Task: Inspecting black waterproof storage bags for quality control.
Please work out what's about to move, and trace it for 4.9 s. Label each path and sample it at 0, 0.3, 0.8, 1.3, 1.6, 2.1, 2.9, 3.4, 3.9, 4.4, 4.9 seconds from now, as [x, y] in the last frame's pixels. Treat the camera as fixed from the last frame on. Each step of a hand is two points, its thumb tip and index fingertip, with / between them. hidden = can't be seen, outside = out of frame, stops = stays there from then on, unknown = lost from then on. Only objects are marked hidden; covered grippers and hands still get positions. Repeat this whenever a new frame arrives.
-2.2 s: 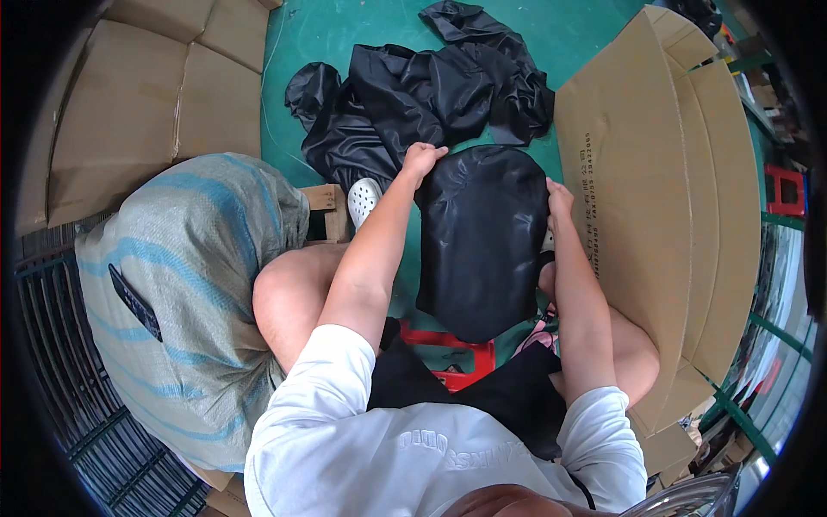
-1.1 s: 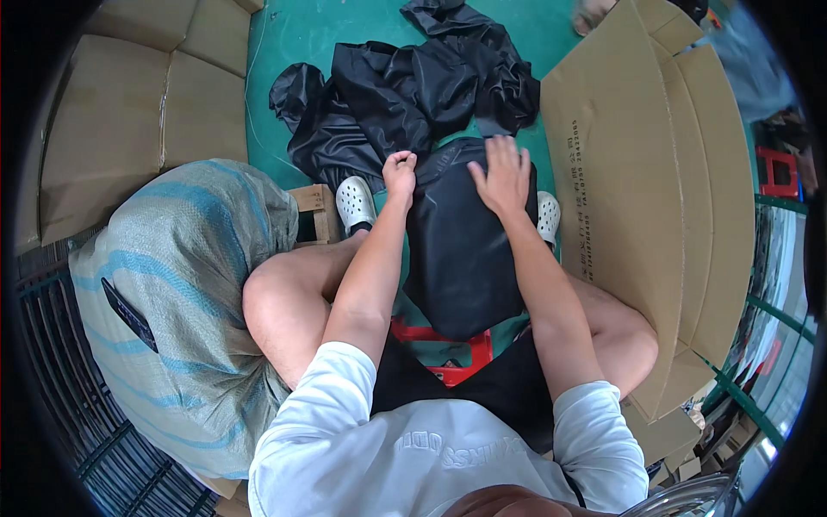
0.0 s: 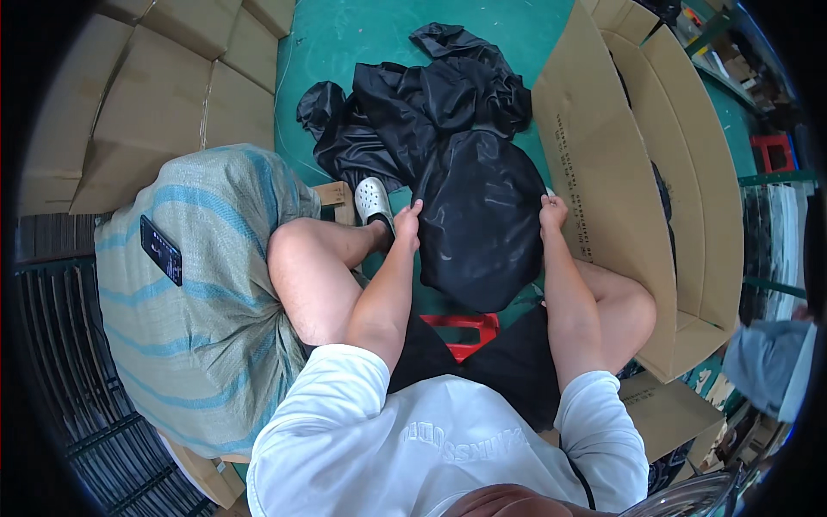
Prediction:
left hand: [422, 198]/[426, 202] [423, 167]/[432, 175] [430, 153]/[435, 161] [427, 187]/[429, 195] [418, 200]/[425, 205] [423, 224]/[426, 238] [413, 260]/[414, 269] [494, 162]/[485, 128] [519, 175]/[511, 141] [507, 185]/[504, 151] [426, 171]/[437, 189]
right hand: [546, 195]/[547, 201] [550, 188]/[546, 189] [536, 183]/[533, 186] [544, 198]/[543, 203] [543, 217]/[541, 222] [540, 232]/[543, 242] [538, 249]/[547, 252] [485, 244]/[506, 218] [484, 249]/[505, 223] [526, 212]/[542, 215] [536, 205]/[535, 214]

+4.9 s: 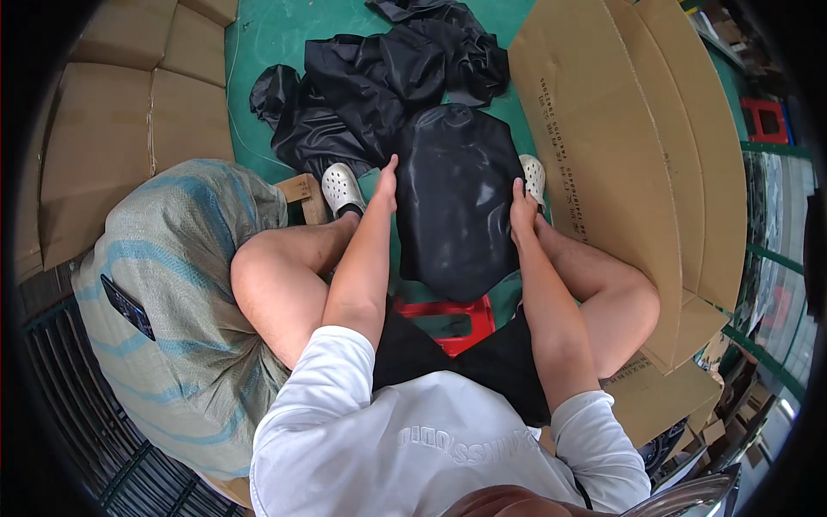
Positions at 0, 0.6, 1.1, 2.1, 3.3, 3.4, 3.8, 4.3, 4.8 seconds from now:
black waterproof bag: [456, 202] [461, 198] [459, 199] [469, 198] [456, 195] [456, 195] [445, 182] [443, 191] [448, 199]
left hand: [391, 152]/[406, 168] [392, 141]/[404, 146] [397, 142]/[403, 146] [393, 238]/[402, 253] [367, 156]/[363, 164] [368, 156]/[364, 164] [395, 126]/[389, 126] [394, 143]/[386, 143] [396, 139]/[391, 141]
right hand: [517, 178]/[516, 186] [525, 177]/[519, 182] [516, 150]/[512, 154] [519, 221]/[530, 224] [473, 165]/[472, 137] [473, 166]/[472, 139] [448, 177]/[445, 152] [447, 173]/[449, 151] [450, 183]/[450, 160]

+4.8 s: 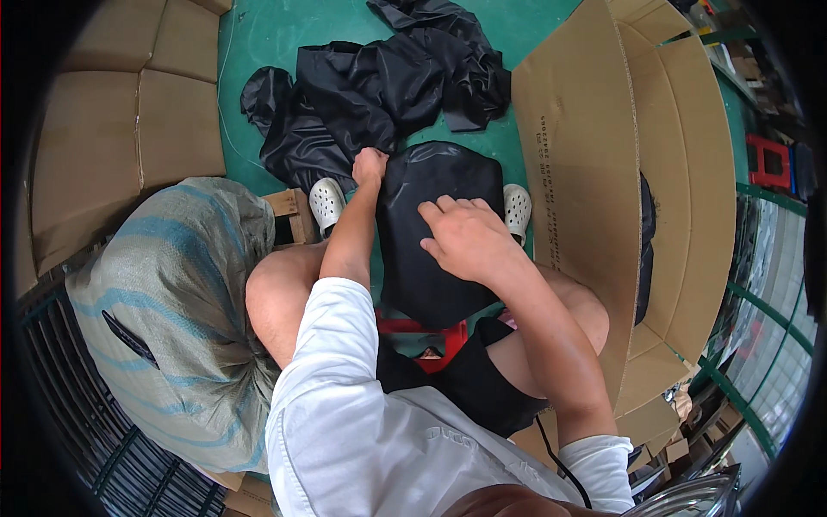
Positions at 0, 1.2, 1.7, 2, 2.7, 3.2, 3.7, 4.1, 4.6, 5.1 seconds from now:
black waterproof bag: [476, 89] [478, 84] [503, 114] [380, 259] [306, 277] [246, 301] [355, 289] [358, 295] [363, 301] [348, 317]
left hand: [386, 156]/[381, 156] [450, 95]/[446, 95] [435, 35]/[441, 36] [365, 151]/[361, 153] [309, 162]/[323, 172] [230, 159]/[254, 146] [296, 176]/[298, 159] [271, 168]/[296, 160] [261, 174]/[311, 172] [241, 184]/[295, 178]
right hand: [431, 241]/[434, 216] [470, 240]/[468, 218] [453, 164]/[504, 103] [437, 170]/[432, 141] [360, 237]/[359, 173] [341, 233]/[348, 173] [478, 140]/[450, 136] [497, 155]/[485, 153] [517, 151]/[475, 148] [508, 163]/[460, 169]

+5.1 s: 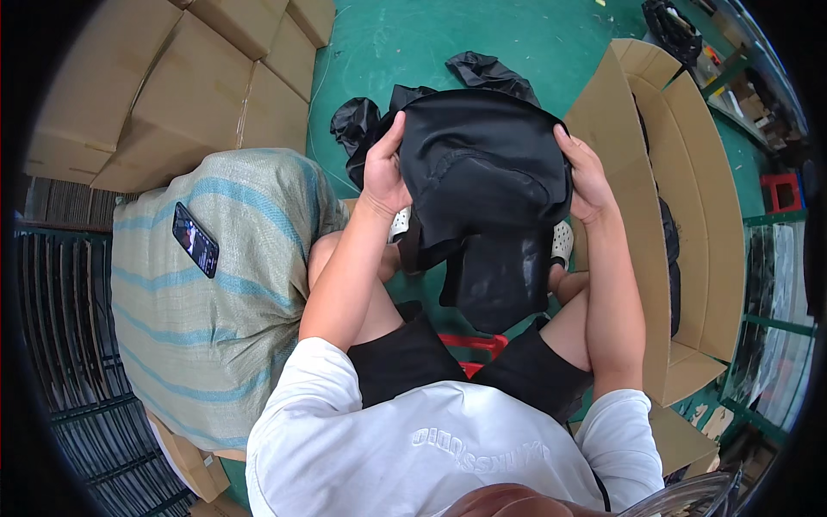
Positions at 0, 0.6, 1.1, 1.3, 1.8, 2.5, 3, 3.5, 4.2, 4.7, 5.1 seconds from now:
black waterproof bag: [482, 163] [462, 176] [500, 175] [508, 179] [521, 189] [520, 183] [522, 266] [515, 275] [494, 252] [499, 254] [513, 247]
left hand: [396, 115]/[441, 114] [359, 107]/[398, 99] [417, 115]/[431, 122] [416, 113]/[423, 126] [430, 125]/[444, 127] [411, 141]/[440, 131] [420, 235]/[447, 221] [465, 196]/[475, 192] [457, 176]/[457, 182] [459, 173]/[458, 183] [452, 232]/[450, 243]
right hand: [562, 128]/[534, 133] [555, 192]/[537, 171] [583, 137]/[573, 137] [592, 139]/[569, 134] [602, 139]/[578, 126] [613, 140]/[594, 123] [623, 229]/[610, 218] [570, 209]/[567, 214] [533, 183]/[539, 186] [551, 195]/[548, 205] [565, 228]/[561, 239]

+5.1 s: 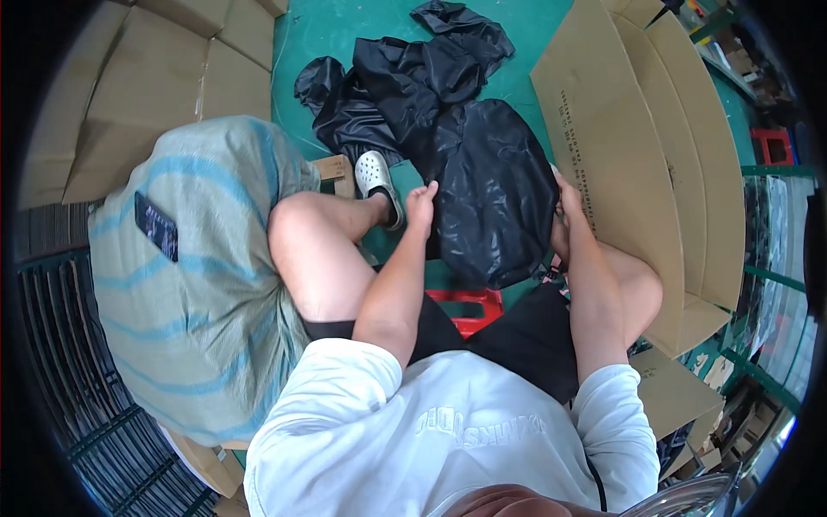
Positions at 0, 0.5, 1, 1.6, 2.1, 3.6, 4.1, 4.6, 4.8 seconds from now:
black waterproof bag: [495, 194] [492, 193] [493, 189] [479, 193] [474, 193] [472, 192] [473, 194] [484, 196] [475, 192]
left hand: [428, 183]/[427, 195] [424, 210]/[430, 220] [451, 230]/[444, 233] [414, 215]/[415, 226] [428, 260]/[429, 263] [423, 254]/[431, 254] [429, 259]/[445, 257] [408, 225]/[411, 230] [413, 156]/[409, 162]
right hand: [549, 171]/[545, 183] [555, 186]/[554, 190] [551, 191]/[551, 193] [535, 207]/[537, 207] [526, 244]/[531, 241] [531, 247]/[523, 252] [540, 242]/[532, 250] [542, 202]/[551, 202] [526, 189]/[536, 187]

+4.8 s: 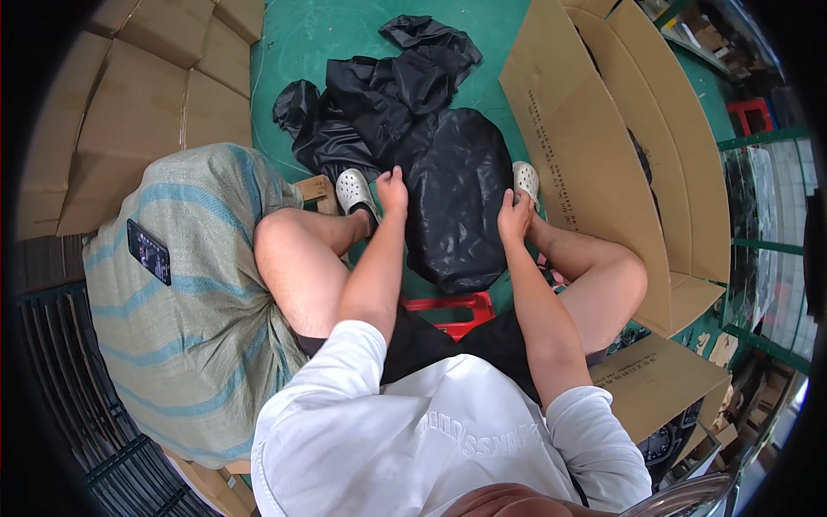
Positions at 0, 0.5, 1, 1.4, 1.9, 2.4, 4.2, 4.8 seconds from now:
left hand: [394, 168]/[391, 174] [405, 134]/[410, 141] [409, 118]/[413, 126] [411, 124]/[413, 136] [394, 138]/[398, 152] [463, 209]/[457, 178] [468, 214]/[465, 182] [424, 250]/[427, 259]
right hand: [505, 189]/[516, 187] [486, 202]/[509, 185] [503, 177]/[520, 171] [506, 141]/[501, 149] [516, 160]/[511, 169] [454, 245]/[456, 250] [516, 234]/[512, 235] [471, 223]/[483, 201]

